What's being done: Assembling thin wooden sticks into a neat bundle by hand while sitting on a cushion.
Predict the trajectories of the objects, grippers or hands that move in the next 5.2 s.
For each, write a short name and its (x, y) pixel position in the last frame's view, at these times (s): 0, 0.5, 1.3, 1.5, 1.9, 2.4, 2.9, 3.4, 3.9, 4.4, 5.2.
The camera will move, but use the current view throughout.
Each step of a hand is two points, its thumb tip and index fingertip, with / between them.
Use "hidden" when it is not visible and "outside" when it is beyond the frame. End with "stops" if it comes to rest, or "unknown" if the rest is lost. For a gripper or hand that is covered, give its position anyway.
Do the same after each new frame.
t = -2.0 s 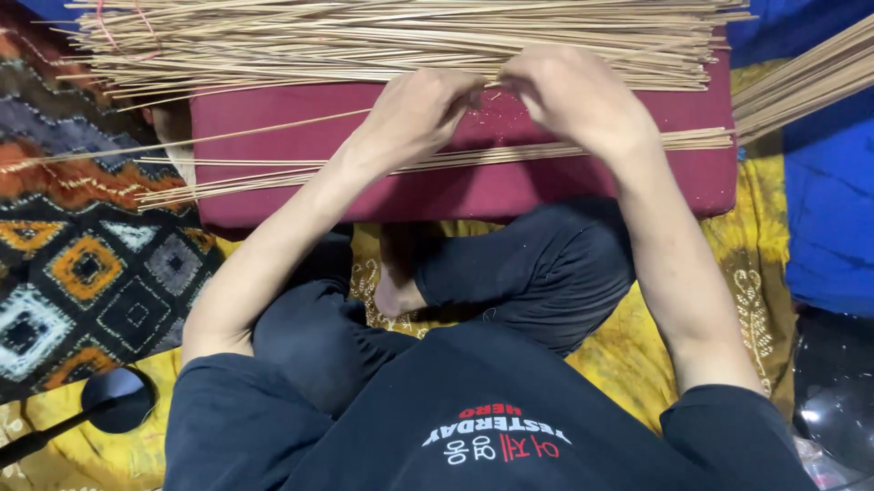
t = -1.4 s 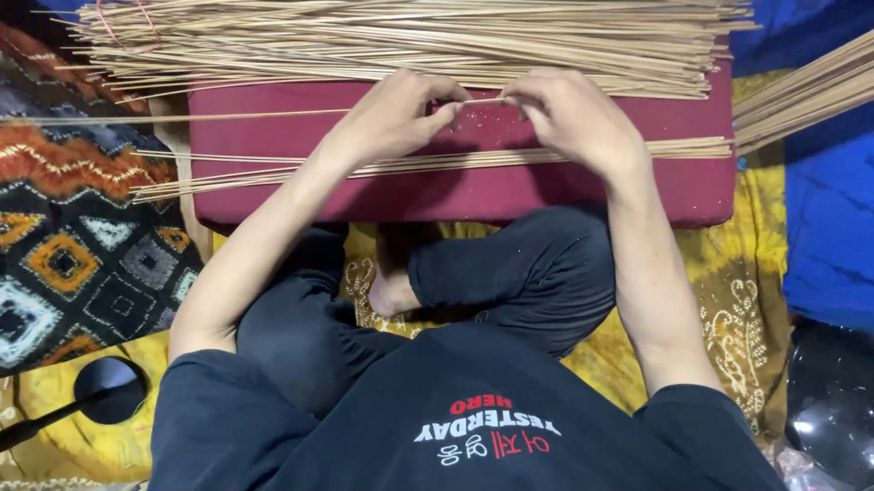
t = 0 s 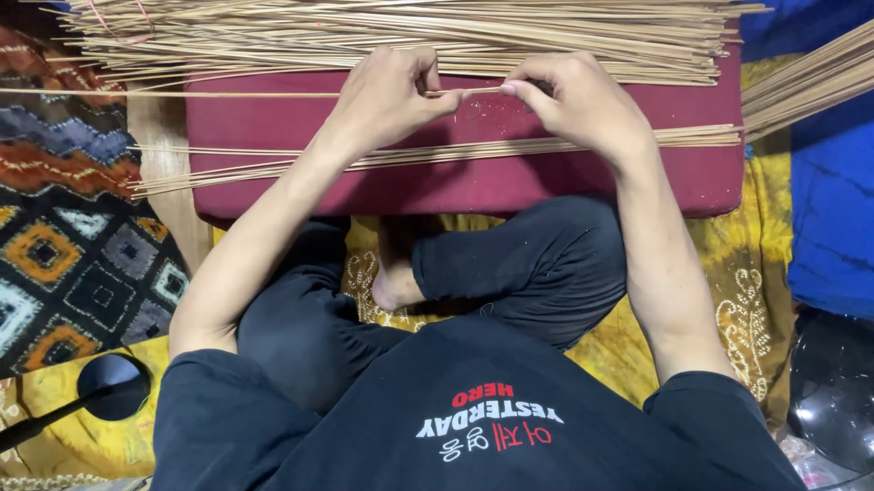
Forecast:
single thin wooden stick: (157, 94) (158, 85) (159, 99) (162, 106) (163, 114) (162, 113) (165, 102) (162, 109) (169, 109) (172, 120) (178, 118)
left hand: (456, 99)/(425, 102) (467, 95)/(437, 96) (469, 90)/(452, 100) (475, 91)/(474, 89) (483, 100)/(483, 99) (466, 85)/(456, 95) (469, 96)/(456, 81) (474, 90)/(451, 93) (480, 79)/(464, 88) stops
right hand: (507, 85)/(512, 99) (493, 94)/(491, 94) (502, 88)/(506, 87) (504, 87)/(507, 83) (495, 97)/(496, 95) (527, 66)/(530, 70) (530, 62)/(530, 68) (520, 68)/(520, 46) (514, 98)/(516, 53) (490, 98)/(487, 109) (482, 116)/(480, 124)

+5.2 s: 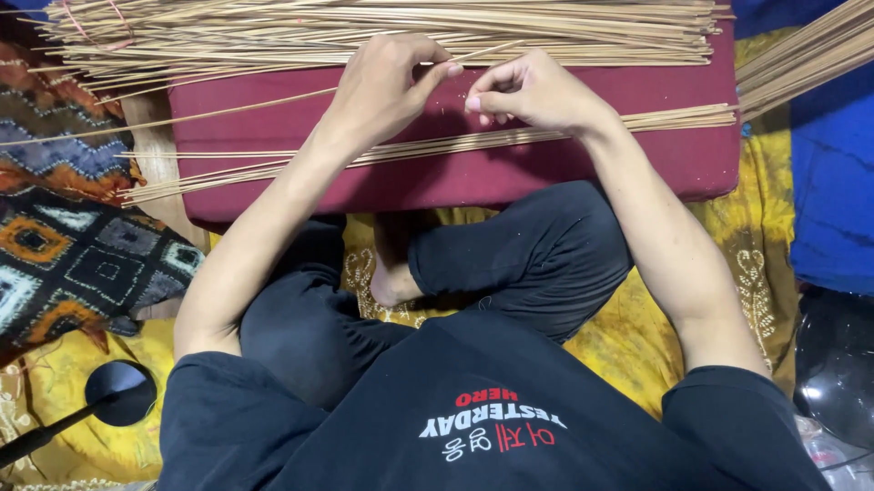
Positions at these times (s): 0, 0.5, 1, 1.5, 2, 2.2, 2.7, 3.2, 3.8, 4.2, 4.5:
left hand: (459, 67)/(447, 73) (458, 67)/(444, 72) (457, 69)/(445, 70) (453, 75)/(461, 70) (451, 77)/(432, 93) (451, 71)/(427, 87) (454, 83)/(433, 94) (450, 78)/(442, 81) (450, 74)/(443, 82) (454, 83)/(458, 84) (455, 80)/(452, 84)
right hand: (467, 106)/(466, 114) (492, 85)/(487, 88) (508, 85)/(504, 77) (488, 70)/(482, 59) (495, 63)/(494, 38) (515, 28)/(509, 50) (516, 35)/(507, 36) (517, 74)/(511, 67) (518, 70)/(516, 63) (502, 82)/(501, 76) (517, 70)/(515, 72)

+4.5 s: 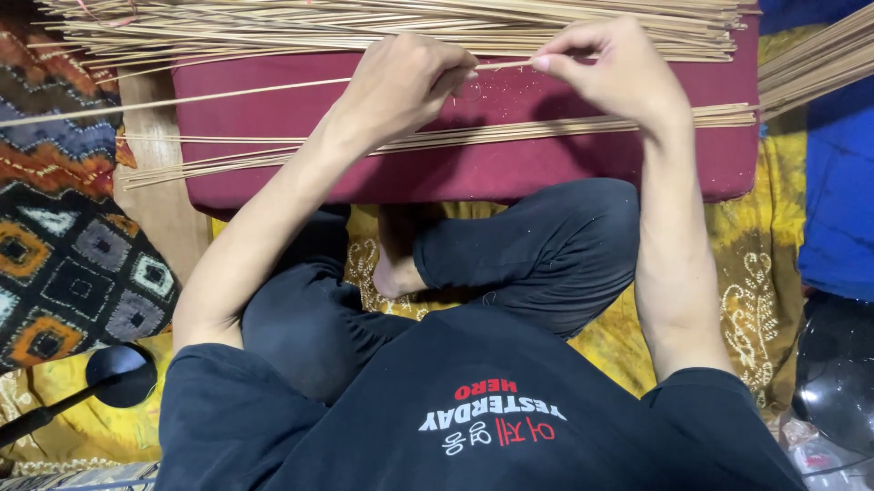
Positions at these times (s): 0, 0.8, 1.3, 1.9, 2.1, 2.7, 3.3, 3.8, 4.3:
single thin wooden stick: (164, 102) (205, 110) (268, 104) (260, 101) (282, 81) (299, 90) (347, 91) (392, 86) (374, 81)
left hand: (469, 69)/(466, 74) (465, 76)/(458, 89) (467, 88)/(468, 94) (456, 86)/(452, 93) (458, 77)/(452, 81) (460, 85)/(461, 86) (463, 86)/(460, 90) (451, 89)/(471, 91) (459, 90)/(447, 102)
right hand: (534, 61)/(532, 63) (511, 76)/(508, 72) (493, 89)/(489, 88) (505, 77)/(499, 79) (521, 71)/(512, 68) (508, 79)/(495, 83) (500, 81)/(493, 84) (513, 85)/(505, 89) (505, 90)/(496, 92)

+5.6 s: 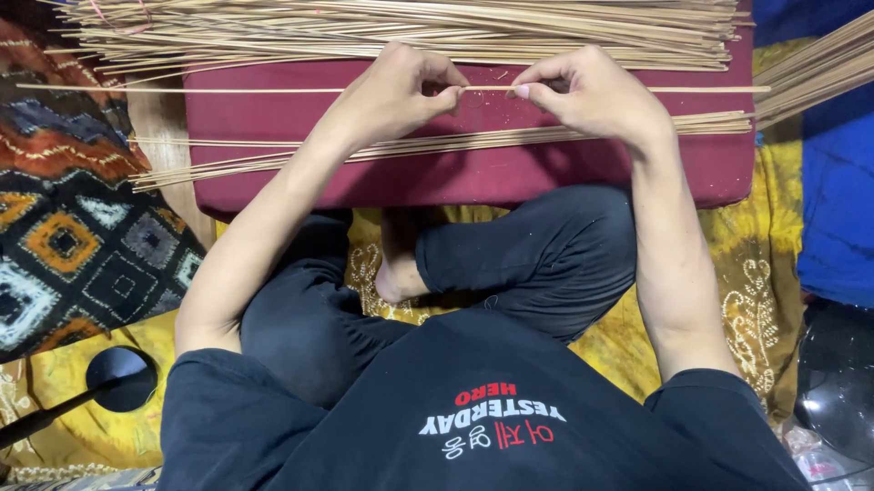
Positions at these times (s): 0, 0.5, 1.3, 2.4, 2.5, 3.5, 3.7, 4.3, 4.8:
single thin wooden stick: (393, 89) (389, 83) (409, 89) (502, 89) (535, 98) (625, 114) (636, 119) (633, 117) (678, 132)
left hand: (457, 91)/(465, 99) (466, 88)/(458, 100) (467, 88)/(470, 90) (451, 85)/(442, 90) (443, 95)/(446, 105) (460, 92)/(452, 106) (458, 106)/(449, 126) (451, 96)/(438, 100) (454, 105)/(446, 108)
right hand: (517, 90)/(510, 93) (513, 92)/(504, 93) (500, 90)/(493, 98) (503, 90)/(499, 99) (495, 99)/(492, 107) (496, 96)/(494, 108) (500, 108)/(490, 108) (491, 99)/(481, 99) (478, 107)/(469, 106)

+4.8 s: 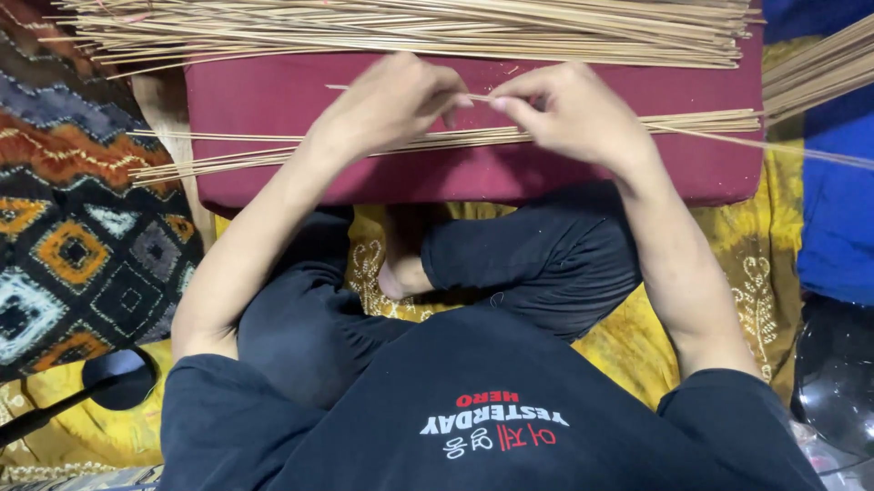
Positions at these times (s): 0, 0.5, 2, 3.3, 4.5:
single thin wooden stick: (696, 132) (720, 136) (722, 152) (673, 137) (635, 111)
left hand: (469, 102)/(459, 105) (468, 99)/(453, 105) (400, 111)/(424, 89) (398, 61)/(412, 59) (425, 77)/(435, 76)
right hand: (494, 105)/(484, 103) (493, 100)/(485, 102) (427, 118)/(438, 132) (478, 89)/(462, 86) (477, 92)/(470, 92)

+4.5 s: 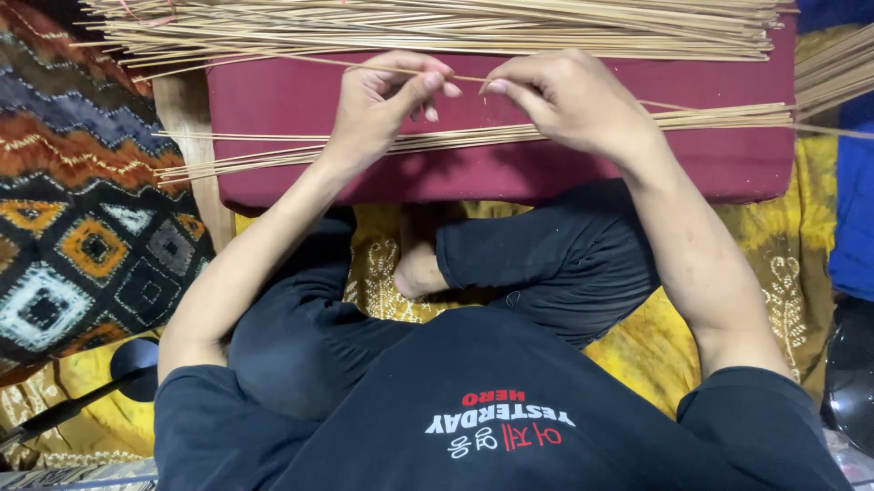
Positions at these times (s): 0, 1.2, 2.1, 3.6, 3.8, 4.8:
single thin wooden stick: (655, 105) (438, 96) (420, 89) (389, 90) (387, 86) (330, 66)
left hand: (440, 74)/(450, 73) (466, 103)/(473, 96) (461, 90)/(461, 87) (470, 88)/(478, 79) (472, 90)/(477, 77) (479, 78)/(485, 64)
right hand: (492, 88)/(485, 89) (483, 101)/(476, 100) (512, 89)/(501, 85) (510, 75)/(508, 77) stops

